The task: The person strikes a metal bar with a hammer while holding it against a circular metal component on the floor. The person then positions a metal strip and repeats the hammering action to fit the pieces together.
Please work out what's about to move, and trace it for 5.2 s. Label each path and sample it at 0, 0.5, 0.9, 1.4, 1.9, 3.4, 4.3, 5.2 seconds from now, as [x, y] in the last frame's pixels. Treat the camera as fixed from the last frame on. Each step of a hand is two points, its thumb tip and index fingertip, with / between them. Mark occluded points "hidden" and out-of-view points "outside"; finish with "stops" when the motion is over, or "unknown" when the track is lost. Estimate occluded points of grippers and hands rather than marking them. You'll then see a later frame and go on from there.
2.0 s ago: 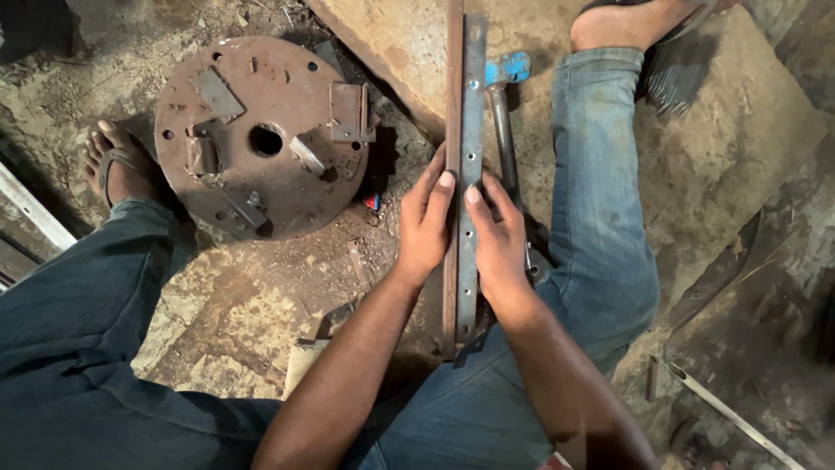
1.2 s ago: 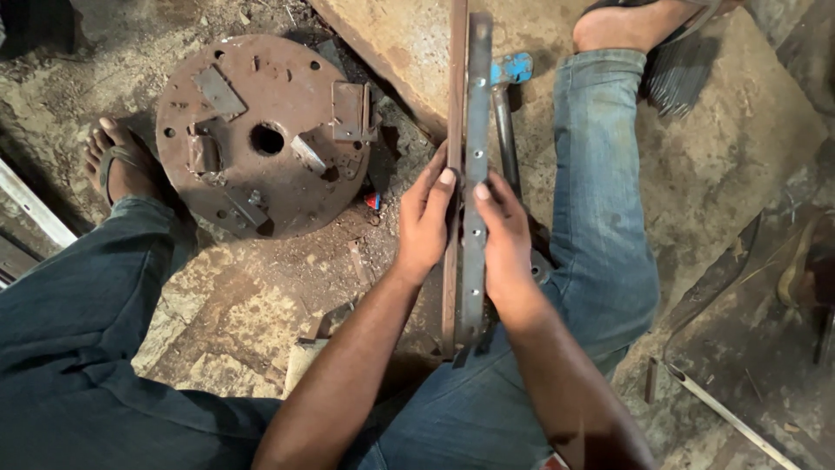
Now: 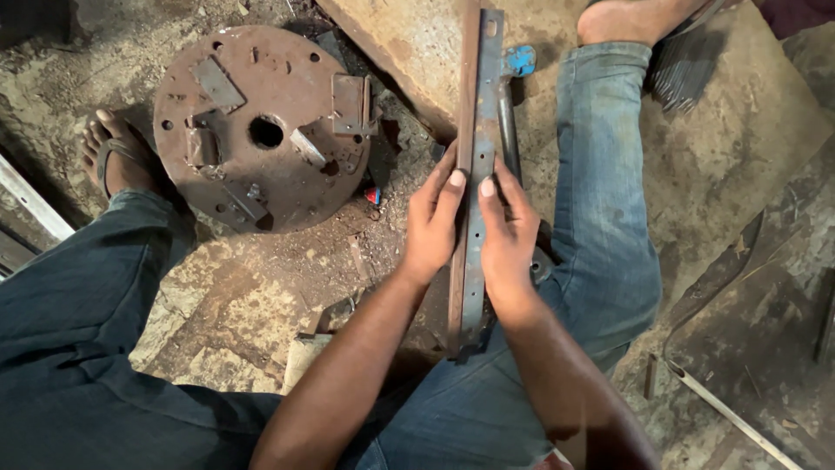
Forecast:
grey metal strip with holes: [481, 172] [483, 168] [479, 170] [476, 177] [476, 177] [477, 169] [431, 157] [443, 120]
rusty brown metal bar: [465, 163] [466, 164] [463, 165] [460, 172] [459, 174] [446, 157] [413, 267] [413, 267]
left hand: [457, 178]/[455, 143] [459, 178]/[459, 145] [457, 177]/[455, 145] [453, 178]/[452, 146] [453, 174]/[453, 145] [442, 166]/[436, 136] [389, 145]/[411, 176] [418, 182]/[430, 186]
right hand: [486, 186]/[490, 158] [488, 185]/[492, 158] [485, 183]/[491, 155] [481, 184]/[484, 156] [482, 183]/[485, 155] [487, 176]/[476, 158] [459, 193]/[461, 157] [500, 163]/[523, 149]

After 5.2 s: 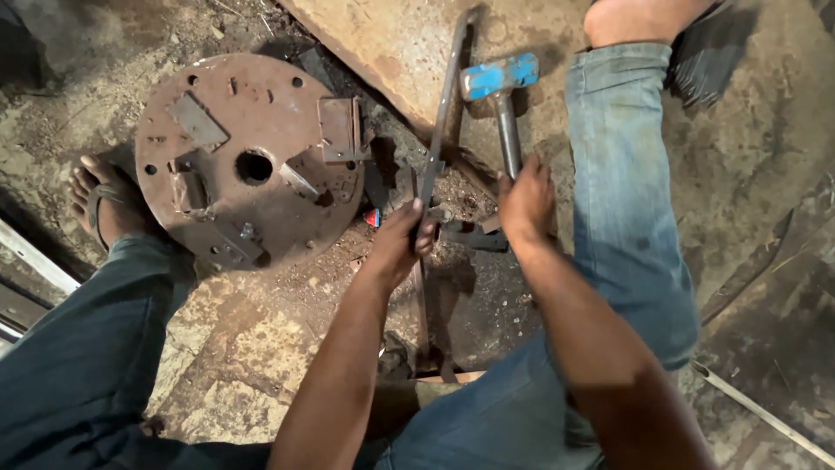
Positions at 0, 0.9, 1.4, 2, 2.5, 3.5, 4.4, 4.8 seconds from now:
grey metal strip with holes: [438, 137] [456, 108] [455, 127] [445, 157] [489, 131] [464, 85] [464, 93] [454, 135]
blue-headed hammer with steel handle: [511, 150] [488, 144] [513, 131] [513, 135] [535, 161] [519, 143] [510, 125] [518, 129]
left hand: [417, 205]/[430, 208] [437, 158]/[439, 172] [432, 204]/[432, 217] [424, 228]/[425, 239] [474, 177]/[498, 197] [441, 162]/[443, 186] [439, 168]/[439, 194] [432, 219]/[433, 237]
right hand: [503, 176]/[527, 159] [487, 174]/[496, 187] [502, 161]/[508, 167] [505, 150]/[508, 174] [531, 155]/[511, 185] [507, 163]/[508, 192] [499, 156]/[509, 171] [505, 161]/[513, 165]

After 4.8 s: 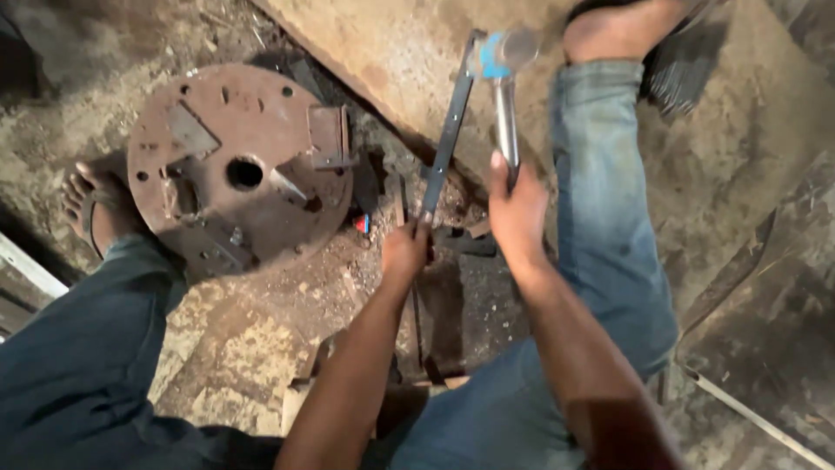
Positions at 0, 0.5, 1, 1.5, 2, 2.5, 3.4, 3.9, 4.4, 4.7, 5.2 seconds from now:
grey metal strip with holes: [447, 141] [442, 154] [466, 115] [466, 119] [452, 114] [454, 80] [447, 87] [471, 110] [523, 131] [461, 104] [451, 116]
blue-headed hammer with steel handle: [506, 133] [500, 125] [520, 148] [513, 152] [514, 154] [522, 112] [514, 126] [531, 156] [531, 156] [531, 156] [509, 157]
left hand: [426, 222]/[428, 240] [422, 232]/[423, 250] [457, 170]/[486, 187] [456, 173]/[480, 198] [437, 189]/[450, 208] [438, 146]/[440, 171] [426, 178]/[429, 199] [469, 163]/[476, 200] [450, 197]/[441, 207] [434, 173]/[442, 204] [439, 156]/[452, 181]
right hand: [495, 164]/[504, 169] [492, 134]/[503, 153] [506, 152]/[490, 175] [501, 153]/[495, 174] [500, 159]/[496, 182] [505, 148]/[504, 165] [503, 152]/[519, 159] [478, 146]/[504, 99] [524, 123]/[530, 122] [491, 135]/[500, 116] [488, 171]/[524, 158]

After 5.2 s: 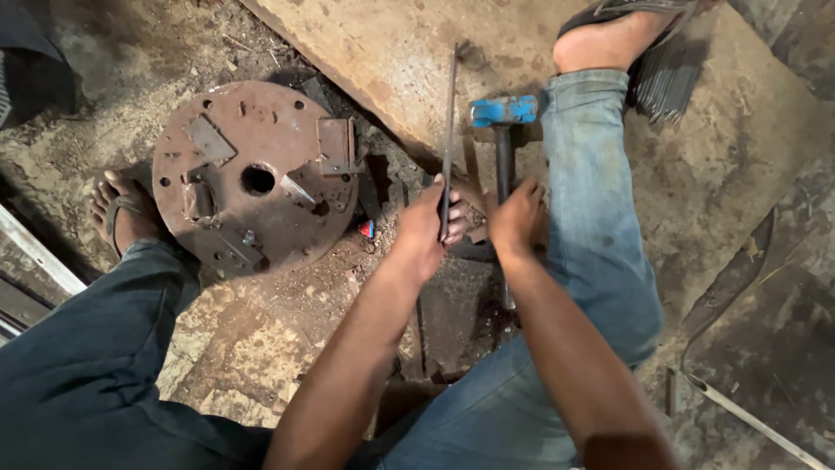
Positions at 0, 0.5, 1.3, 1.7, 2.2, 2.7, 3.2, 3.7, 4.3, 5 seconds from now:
grey metal strip with holes: [449, 141] [445, 141] [449, 132] [448, 131] [449, 138] [438, 149] [450, 132] [445, 121] [453, 102] [457, 102]
blue-headed hammer with steel handle: [505, 179] [511, 174] [504, 117] [483, 130] [504, 107] [499, 145] [515, 166] [514, 159] [497, 119] [504, 139]
left hand: [438, 177]/[451, 200] [428, 204]/[430, 218] [429, 189]/[430, 208] [425, 190]/[428, 208] [423, 205]/[423, 222] [419, 210]/[424, 230] [438, 160]/[458, 188] [431, 181]/[439, 196] [436, 147]/[434, 163] [436, 173]/[433, 190]
right hand: [488, 193]/[521, 180] [502, 193]/[520, 189] [498, 156]/[499, 168] [482, 166]/[492, 177] [497, 144]/[503, 157] [495, 165]/[502, 184] [514, 163]/[498, 189] [506, 163]/[497, 186] [483, 154]/[497, 161] [496, 161]/[501, 175]

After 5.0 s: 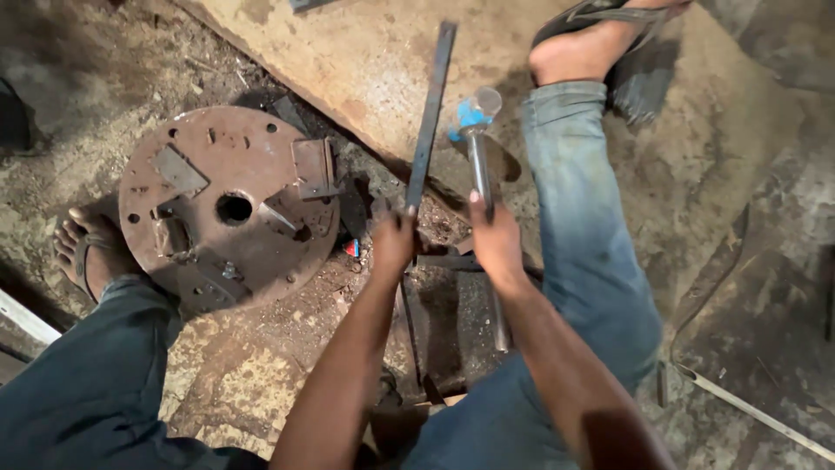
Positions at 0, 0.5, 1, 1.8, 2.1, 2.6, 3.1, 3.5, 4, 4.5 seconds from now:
grey metal strip with holes: [427, 134] [366, 129] [431, 143] [409, 161] [402, 156] [317, 143] [410, 160] [400, 164] [385, 164] [373, 164]
blue-headed hammer with steel handle: [480, 180] [421, 183] [465, 203] [466, 223] [460, 216] [389, 205] [453, 227] [470, 226] [476, 227] [481, 225]
left hand: [413, 210]/[412, 226] [472, 228]/[462, 225] [424, 208]/[446, 219] [373, 216]/[397, 237] [370, 217]/[394, 238] [366, 215]/[377, 231] [376, 239]/[395, 256] [363, 227]/[383, 234] [388, 257]/[414, 228] [361, 220]/[376, 226]
right hand: [474, 199]/[480, 208] [479, 187]/[477, 212] [448, 208]/[435, 239] [454, 215]/[432, 248] [447, 209]/[427, 245] [453, 206]/[444, 226] [433, 224]/[433, 247] [445, 224]/[432, 246] [446, 229]/[433, 248] [443, 227]/[441, 245]

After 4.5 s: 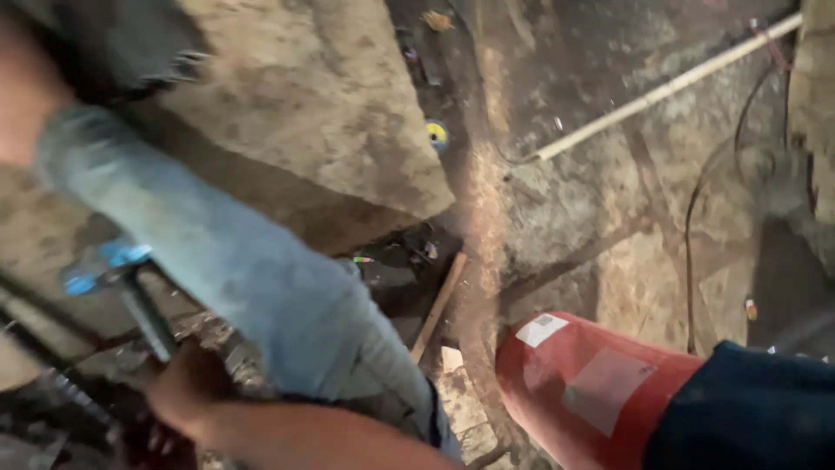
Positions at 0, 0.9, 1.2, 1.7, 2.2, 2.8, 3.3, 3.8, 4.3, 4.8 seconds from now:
grey metal strip with holes: [52, 366] outside [33, 349] [11, 346] [76, 354] [132, 370] [122, 406] [174, 354] outside [90, 461]
rusty brown metal bar: [288, 431] [288, 431] [288, 431] [288, 431] [288, 431] [288, 431] [288, 431] [261, 404] [258, 415] [181, 430]
blue-headed hammer with steel handle: [154, 333] outside outside outside outside outside outside outside stops
left hand: [118, 406]/[140, 392] outside/[98, 465] [122, 406]/[146, 398] [83, 401]/[119, 392] [154, 417]/[181, 408] [221, 432]/[234, 424] [228, 464]/[241, 458] [246, 423]/[240, 422] [244, 447]/[242, 445] outside/[139, 456]
right hand: [140, 364]/[180, 362] [155, 382]/[176, 399] [105, 427]/[140, 421] [93, 436]/[124, 410] [128, 433]/[152, 405] [126, 408]/[148, 375] [138, 383]/[121, 362] [159, 361]/[171, 347] outside outside/[75, 429]

